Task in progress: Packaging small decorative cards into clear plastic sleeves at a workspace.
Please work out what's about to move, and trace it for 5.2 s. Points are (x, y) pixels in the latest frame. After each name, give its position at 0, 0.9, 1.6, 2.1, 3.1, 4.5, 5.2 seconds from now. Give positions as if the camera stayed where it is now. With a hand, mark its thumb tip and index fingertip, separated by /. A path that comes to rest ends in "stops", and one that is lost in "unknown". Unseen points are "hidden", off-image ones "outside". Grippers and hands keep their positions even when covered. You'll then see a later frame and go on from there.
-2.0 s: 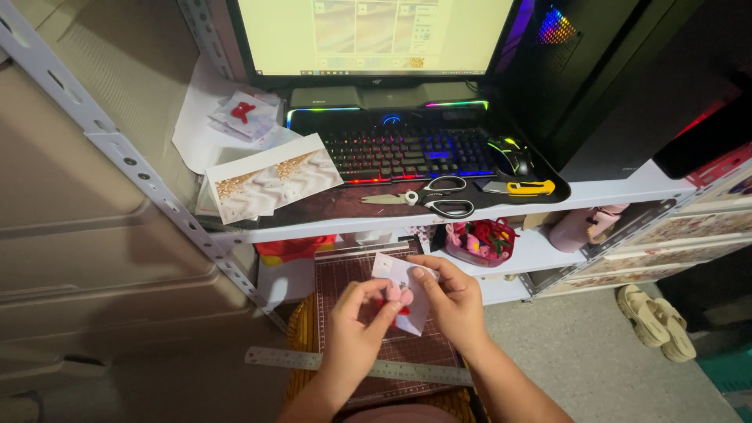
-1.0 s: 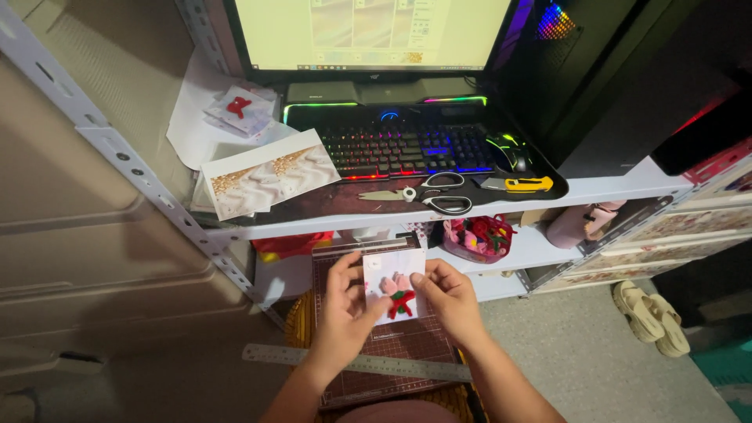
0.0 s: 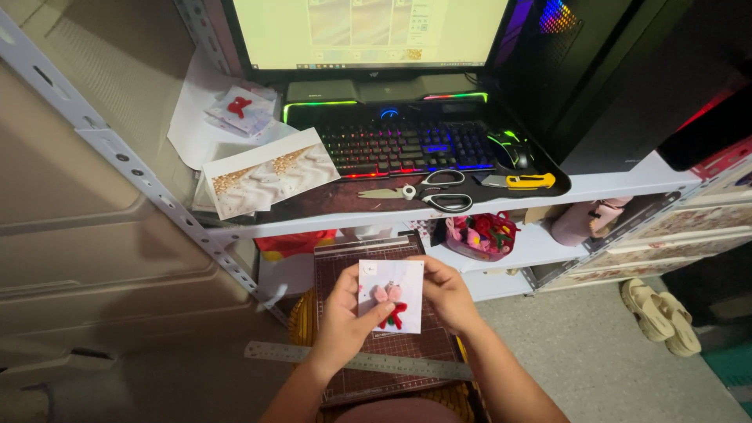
white card with pink and red flower: (390, 296) (392, 324) (393, 330) (396, 335) (402, 327) (404, 329) (419, 318)
clear plastic sleeve: hidden hidden hidden hidden (232, 199) (231, 209) (352, 279)
left hand: (393, 302)/(380, 269) (401, 315)/(385, 277) (209, 235)/(218, 224) (214, 221)/(217, 224) (230, 224)/(238, 213) (239, 226)/(237, 214) (322, 265)/(331, 254)
right hand: (410, 281)/(403, 270) (398, 298)/(392, 285) (402, 312)/(403, 317) (405, 316)/(406, 321) (412, 308)/(414, 312) (415, 311)/(417, 316) (433, 304)/(433, 305)

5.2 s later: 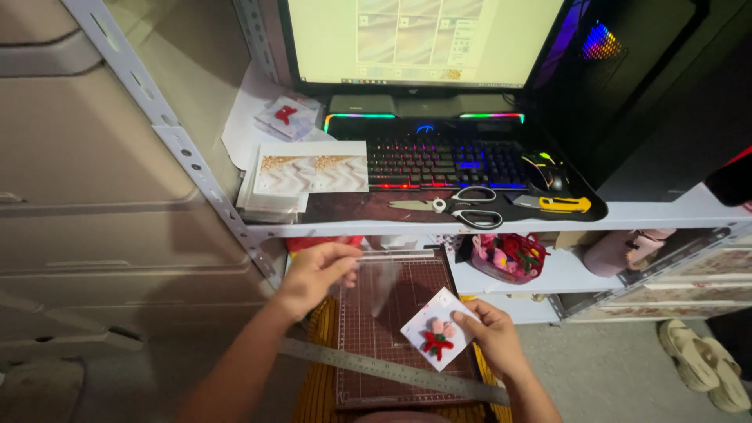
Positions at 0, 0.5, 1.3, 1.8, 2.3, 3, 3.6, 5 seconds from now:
white card with pink and red flower: (441, 329) (470, 319) (471, 318) (484, 314) (470, 329) (474, 337) (499, 295) (438, 307)
clear plastic sleeve: (378, 282) (400, 288) (410, 332) (419, 322) (431, 342) (440, 341) (427, 351) (410, 330)
left hand: (351, 265)/(360, 257) (376, 265)/(382, 268) (405, 325)/(409, 322) (403, 306)/(408, 293) (424, 318)/(425, 319) (438, 325)/(441, 320) (438, 336)/(445, 335) (425, 321)/(415, 296)
right hand: (455, 316)/(456, 318) (489, 306)/(487, 305) (487, 306)/(485, 306) (506, 305)/(505, 302) (489, 318)/(487, 317) (497, 326)/(492, 320) (530, 290)/(532, 281) (453, 294)/(453, 292)

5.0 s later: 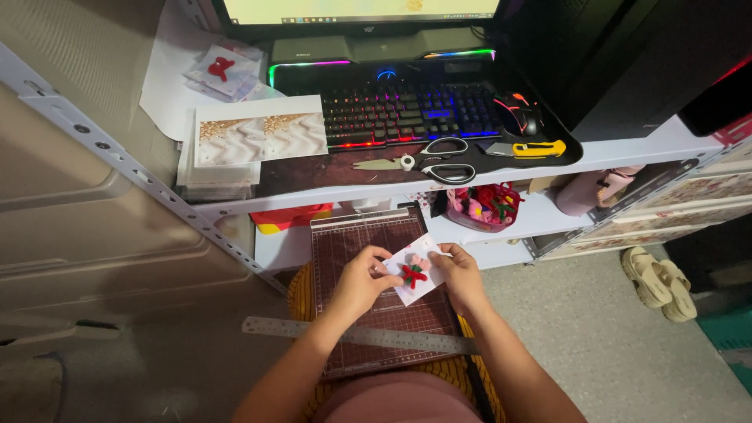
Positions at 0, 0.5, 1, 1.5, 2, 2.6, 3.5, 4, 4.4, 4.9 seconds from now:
white card with pink and red flower: (415, 269) (414, 266) (413, 281) (405, 290) (389, 311) (387, 304) (420, 242) (399, 260) (402, 273) (404, 280)
clear plastic sleeve: (388, 296) (387, 300) (366, 351) (366, 351) (313, 351) (335, 351) (385, 310) (395, 311) (393, 311) (387, 312)
left hand: (402, 285)/(390, 260) (402, 283)/(388, 264) (396, 284)/(384, 269) (380, 299)/(376, 274) (336, 286)/(334, 269) (336, 331)/(324, 291) (373, 297)/(380, 279) (379, 291)/(379, 290) stops
right hand: (429, 254)/(429, 251) (432, 252)/(431, 251) (425, 264)/(424, 263) (418, 272)/(417, 271) (399, 289)/(397, 287) (397, 285)/(396, 288) (441, 228)/(438, 229) (419, 242)/(419, 244) (418, 252)/(419, 257) (415, 257)/(414, 261)

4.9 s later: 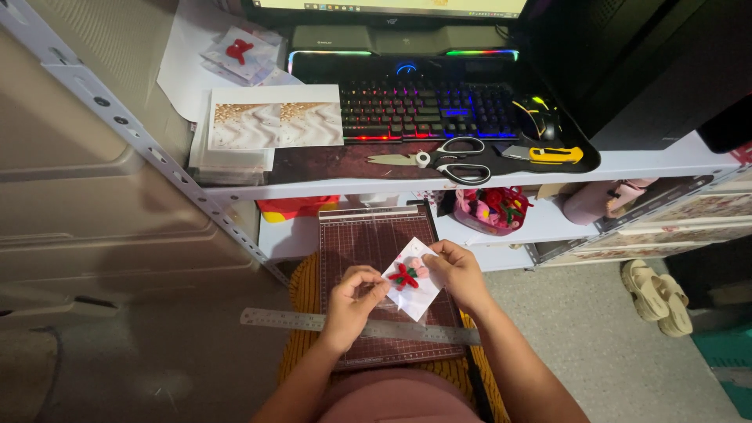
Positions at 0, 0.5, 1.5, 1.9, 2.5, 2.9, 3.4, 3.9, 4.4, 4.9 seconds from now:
clear plastic sleeve: (395, 309) (396, 311) (399, 307) (398, 311) (398, 310) (396, 314) (391, 321) (391, 321) (390, 325) (386, 328)
left hand: (386, 287)/(385, 286) (387, 284)/(382, 283) (387, 278)/(383, 277) (389, 281)/(385, 277) (385, 280)/(381, 277) (388, 279)/(382, 277) (390, 288)/(381, 285) (391, 284)/(385, 288) (390, 280)/(384, 280) (425, 314)/(414, 307)
right hand: (425, 256)/(424, 259) (418, 256)/(416, 255) (421, 244)/(419, 242) (418, 248)/(415, 247) (419, 246)/(417, 245) (414, 250)/(412, 249) (410, 259)/(407, 257) (407, 263)/(404, 243) (396, 284)/(393, 270) (403, 275)/(400, 269)

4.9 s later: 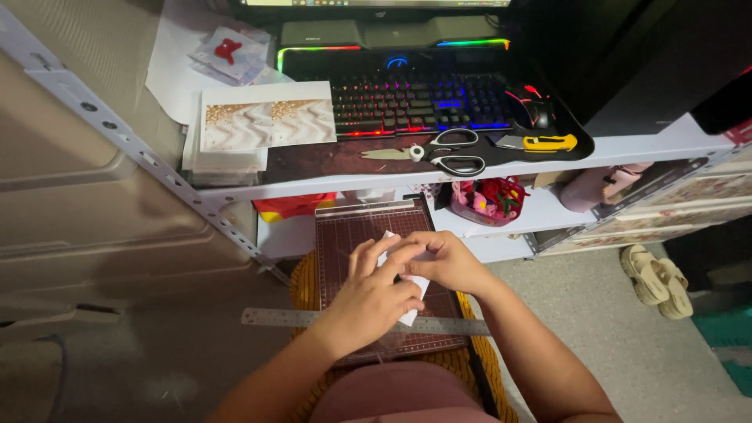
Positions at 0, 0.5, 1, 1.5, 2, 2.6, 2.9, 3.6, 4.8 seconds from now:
white card with pink and red flower: (402, 280) (400, 286) (395, 283) (393, 295) (385, 272) (399, 286) (401, 291) (402, 297) (411, 300)
clear plastic sleeve: (383, 322) (385, 318) (384, 314) (380, 324) (385, 298) (403, 310) (404, 309) (402, 305) (411, 298)
left hand: (422, 307)/(411, 300) (413, 304)/(403, 287) (391, 290)/(387, 269) (387, 282)/(375, 283) (370, 262)/(362, 269) (384, 275)/(377, 276) (381, 274)/(379, 274) (384, 252)/(382, 256) (391, 237)/(392, 242)
right hand: (399, 269)/(395, 263) (396, 265)/(392, 258) (392, 270)/(385, 260) (389, 285)/(380, 275) (409, 288)/(406, 260) (418, 276)/(417, 274) (420, 271)/(420, 269) (424, 257)/(426, 254) (438, 238)/(438, 237)

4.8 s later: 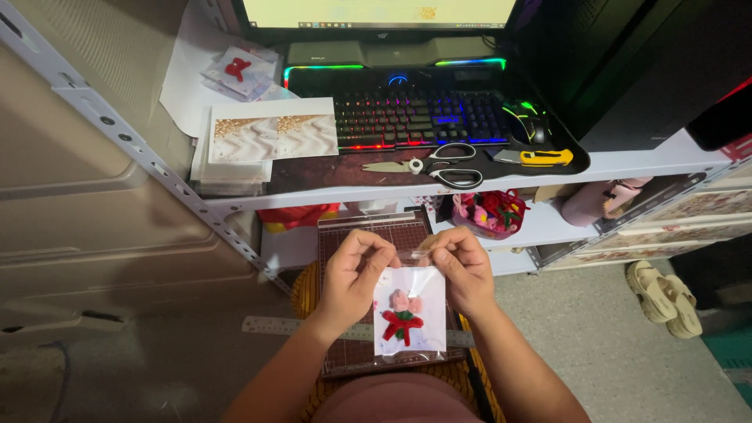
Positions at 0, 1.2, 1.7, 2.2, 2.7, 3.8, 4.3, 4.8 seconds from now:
white card with pink and red flower: (409, 310) (402, 311) (370, 316) (336, 322) (427, 298) (407, 279) (404, 268) (401, 268)
clear plastic sleeve: (409, 308) (402, 308) (370, 312) (335, 316) (427, 295) (407, 271) (404, 261) (401, 263)
left hand: (389, 248)/(390, 253) (371, 261)/(376, 260) unknown
right hand: (436, 250)/(436, 249) (428, 248)/(431, 248) (264, 313)/(257, 307) (337, 265)/(336, 262) (457, 240)/(456, 239) (441, 245)/(437, 223) (436, 245)/(433, 242) (429, 242)/(424, 243)

